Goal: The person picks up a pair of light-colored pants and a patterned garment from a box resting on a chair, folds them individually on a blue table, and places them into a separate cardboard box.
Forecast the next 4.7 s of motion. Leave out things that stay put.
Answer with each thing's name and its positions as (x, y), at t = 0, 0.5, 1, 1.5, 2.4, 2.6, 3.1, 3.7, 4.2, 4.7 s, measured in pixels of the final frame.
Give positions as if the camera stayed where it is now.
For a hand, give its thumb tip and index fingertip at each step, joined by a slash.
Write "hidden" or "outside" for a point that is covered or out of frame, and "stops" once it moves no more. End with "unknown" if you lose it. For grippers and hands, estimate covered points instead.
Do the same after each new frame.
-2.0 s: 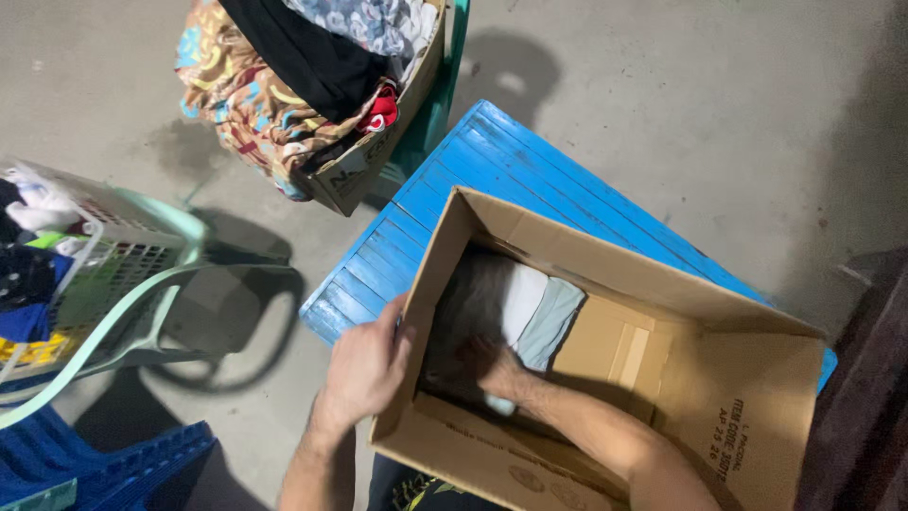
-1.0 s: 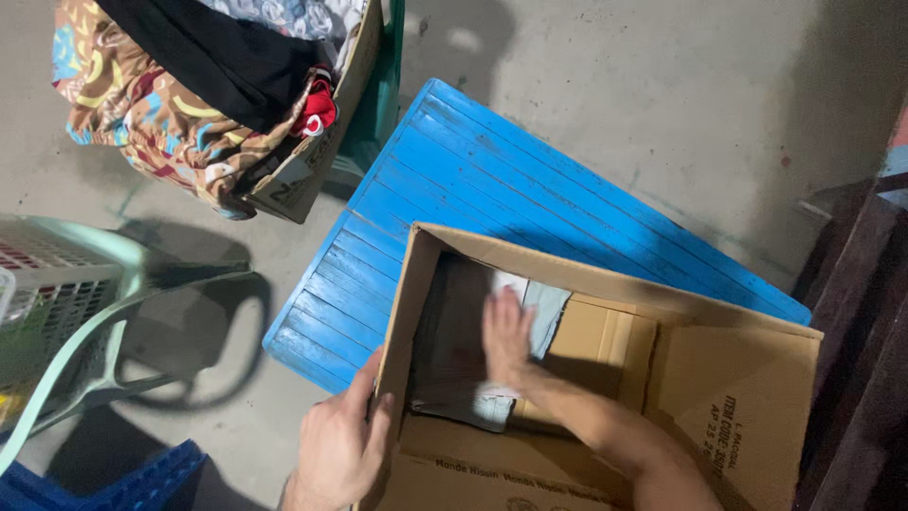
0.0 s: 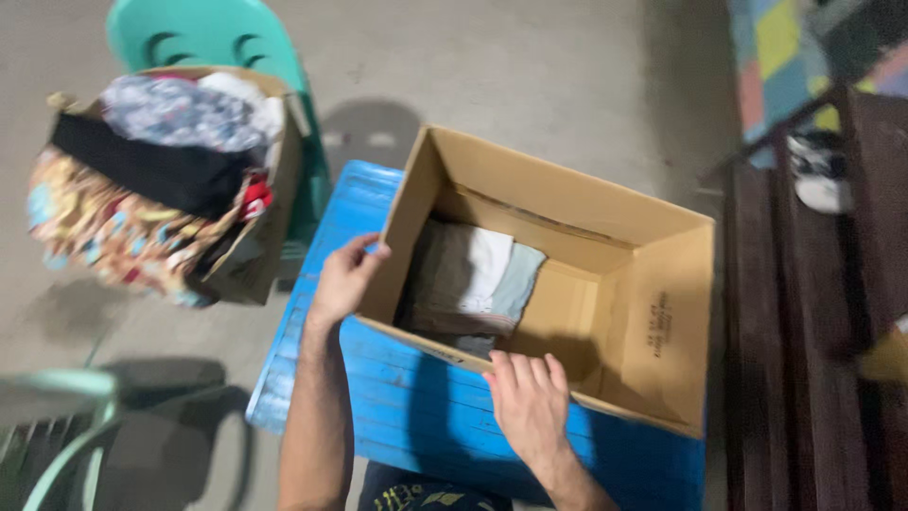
Pancit Canton cardboard box: (539, 281) (547, 273) (471, 256) stops
black garment: (156, 168) (156, 168) (156, 168) (182, 198) (155, 231) (134, 227) (137, 234) (138, 222) (142, 225) (132, 224)
blue-gray cartoon print garment: (177, 114) (177, 114) (177, 114) (177, 114) (177, 114) (177, 114) (198, 144) (181, 144) (221, 180) (217, 148)
pink and black striped garment: hidden hidden hidden (119, 107) (119, 107) (119, 107) (119, 107) (119, 107) (119, 107) (176, 124)
left hand: (386, 249)/(381, 236) (339, 361)/(343, 346) (204, 405)/(212, 391) (155, 366)/(165, 357) (168, 258)/(167, 262) (150, 248)/(164, 257) (149, 236)/(150, 240) (152, 233)/(140, 226) (156, 246)/(146, 241) (151, 247)/(138, 240)
right hand: (485, 377)/(494, 352) (435, 431)/(447, 411) (169, 318)/(175, 303) (227, 230)/(243, 218) (194, 195)/(192, 183) (122, 272)/(123, 268) (194, 188)/(228, 147) (199, 172)/(213, 124) (225, 216)/(240, 207) (162, 179)/(182, 166)

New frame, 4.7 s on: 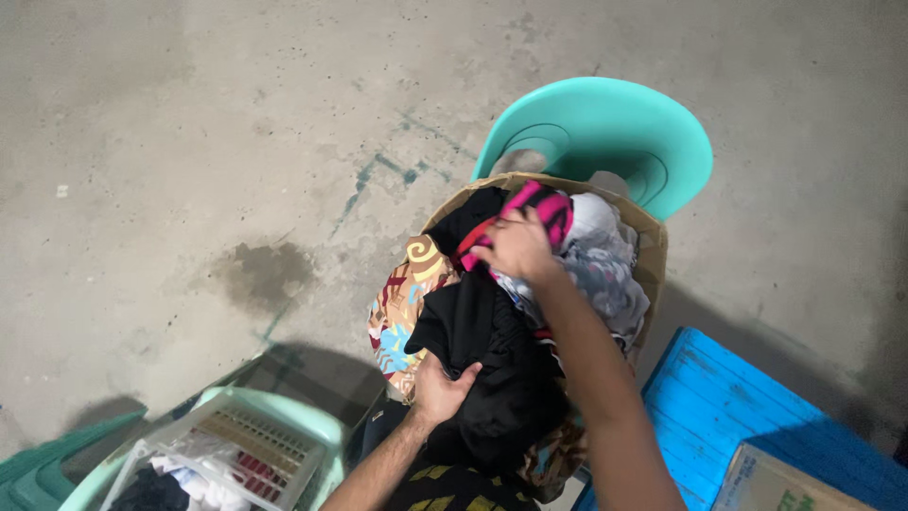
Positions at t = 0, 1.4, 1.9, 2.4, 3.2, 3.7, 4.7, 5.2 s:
tan patterned shorts: (400, 309) (400, 309) (400, 309) (400, 309) (400, 309) (428, 329) (508, 416) outside
black garment: (490, 362) (484, 358) (491, 358) (497, 350) (509, 299) stops
pink and black striped garment: (532, 216) (587, 243) stops
plain red garment: (475, 237) (495, 253) (493, 245) (481, 217) stops
left hand: (476, 365)/(453, 340) (479, 364)/(459, 350) (478, 363)/(459, 350) (490, 345)/(460, 341) (502, 317)/(466, 273) (483, 421)/(496, 405) (504, 376)/(506, 344) (466, 331)/(470, 303)
right hand: (476, 256)/(494, 239) (509, 260)/(529, 231) (507, 263)/(514, 240) (525, 259)/(542, 228) (508, 439)/(537, 397) (533, 473)/(537, 472) outside outside

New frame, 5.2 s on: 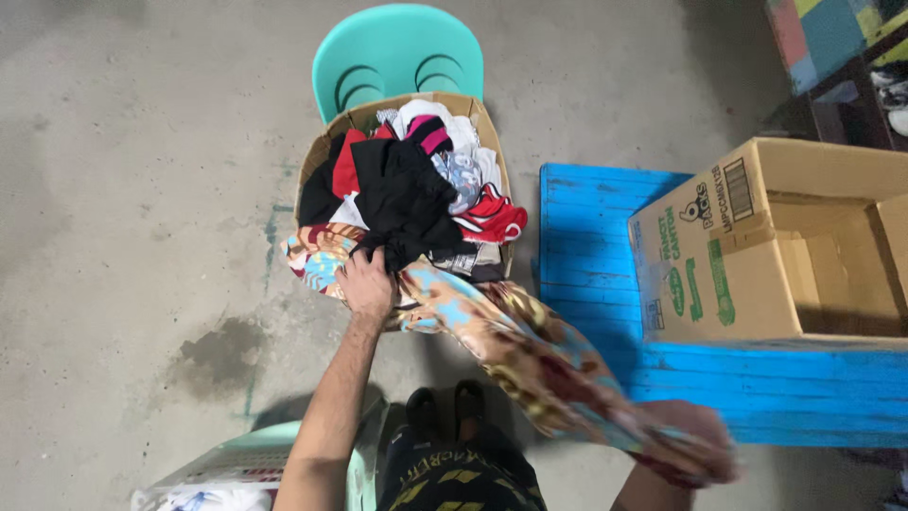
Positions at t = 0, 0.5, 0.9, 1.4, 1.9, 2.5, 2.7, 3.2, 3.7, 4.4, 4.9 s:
tan patterned shorts: (518, 348) (548, 397) (556, 438) outside (634, 484) (596, 465) (601, 478) (578, 471) (611, 467) (612, 468) (656, 444)
left hand: (390, 270)/(379, 247) (441, 313)/(445, 271) outside/(643, 459) (698, 499)/(707, 491) (618, 495)/(596, 460) (526, 467)/(541, 451) (513, 438)/(525, 432) (531, 433)/(548, 429) (553, 493)/(536, 484) (565, 453)/(572, 445) (616, 460)/(596, 450)
right hand: (689, 444)/(689, 417) outside/(749, 499) outside outside/(775, 480) (725, 500)/(724, 489) (698, 486)/(694, 468) (711, 492)/(705, 481) outside/(670, 486) (710, 501)/(703, 484) (712, 449)/(723, 450) (741, 431)/(744, 413)

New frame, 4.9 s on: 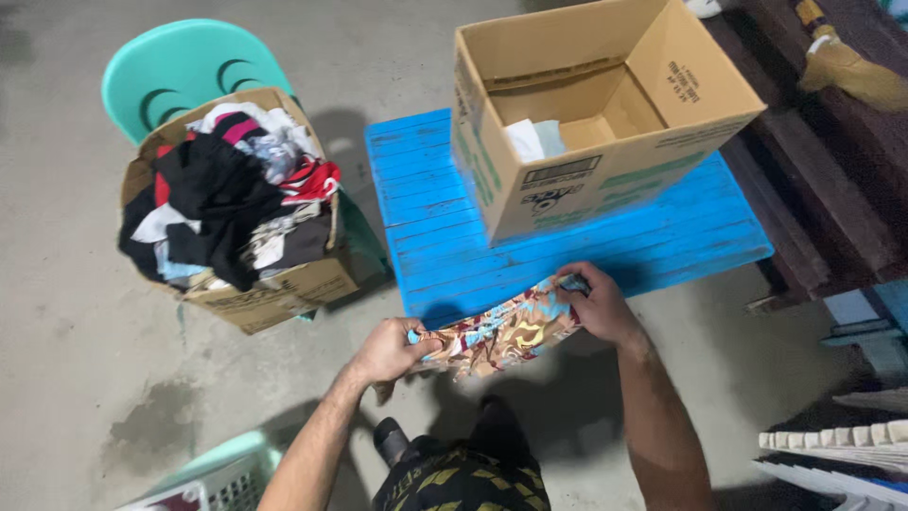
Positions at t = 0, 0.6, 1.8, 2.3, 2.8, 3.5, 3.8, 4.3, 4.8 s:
Pancit Canton cardboard box: (589, 114) (586, 108) (661, 96) stops
tan patterned shorts: (499, 334) (506, 309) (508, 316) (455, 309) (493, 339) (472, 194) (469, 223) (460, 241) (467, 268)
left hand: (437, 345)/(425, 345) (509, 303)/(495, 305) (504, 302)/(492, 299) (376, 279)/(363, 275) (391, 338)/(388, 319) (405, 102)/(393, 104) (406, 179)/(381, 165) (393, 334)/(388, 338) (408, 353)/(398, 344)
right hand: (561, 294)/(562, 278) (639, 173)/(682, 159) (522, 337)/(496, 297) (567, 248)/(557, 247) (587, 324)/(577, 298) (533, 72)/(538, 86) (514, 167)/(521, 165) (521, 247)/(530, 252) (536, 306)/(537, 299)

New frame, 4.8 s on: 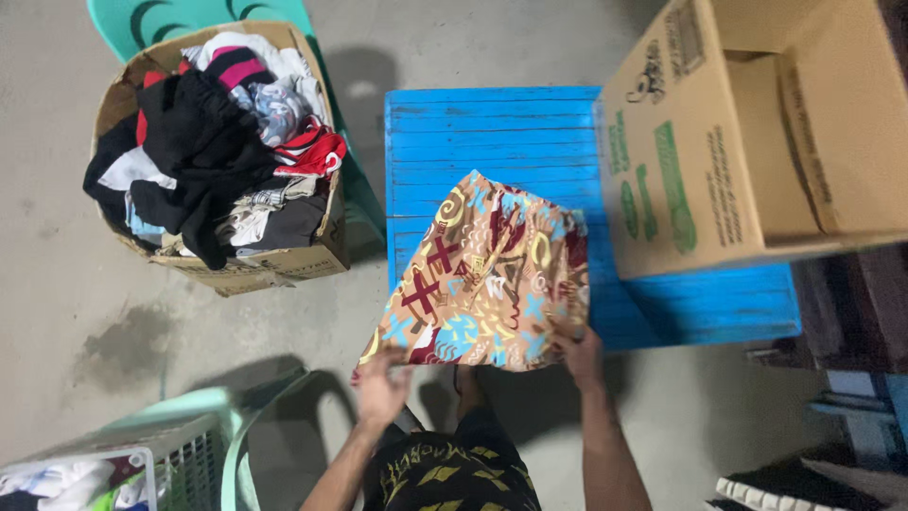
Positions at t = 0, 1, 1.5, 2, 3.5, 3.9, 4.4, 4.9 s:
tan patterned shorts: (485, 281) (423, 357) (481, 356) (515, 333) (523, 301) (467, 333) (453, 341) (387, 354)
left hand: (411, 368)/(401, 355) (362, 322)/(354, 310) (452, 312)/(459, 310) (513, 289)/(529, 281) (525, 278)/(524, 271) (433, 293)/(413, 287) (369, 387)/(369, 348) (299, 369)/(311, 357)
right hand: (554, 333)/(556, 324) (477, 311)/(473, 308) (503, 351)/(500, 328) (611, 305)/(599, 293) (545, 339)/(550, 300) (520, 330)/(520, 319) (513, 281)/(503, 259) (478, 319)/(469, 304)

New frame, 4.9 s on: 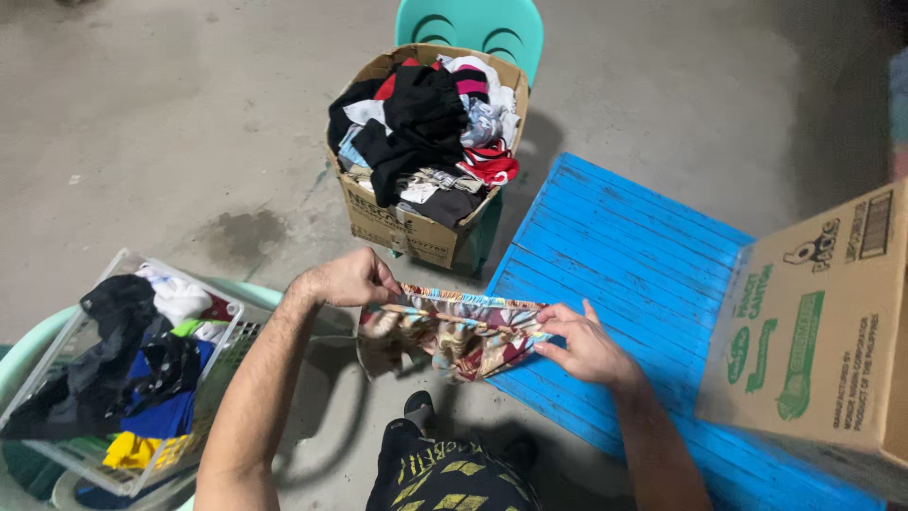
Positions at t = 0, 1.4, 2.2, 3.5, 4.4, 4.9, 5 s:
tan patterned shorts: (454, 334) (470, 329) (533, 389) (556, 368) (533, 364) (549, 370) (546, 370)
left hand: (386, 301)/(397, 300) (399, 283)/(391, 274) (450, 299)/(453, 307) (554, 353)/(566, 326) (519, 336)/(532, 314) (540, 335)/(551, 328) (536, 334)/(542, 329)
right hand: (539, 351)/(536, 336) (532, 359)/(540, 352) (672, 442)/(666, 438) (597, 375)/(610, 374) (564, 400)/(583, 396) (580, 411)/(592, 403) (587, 402)/(598, 396)

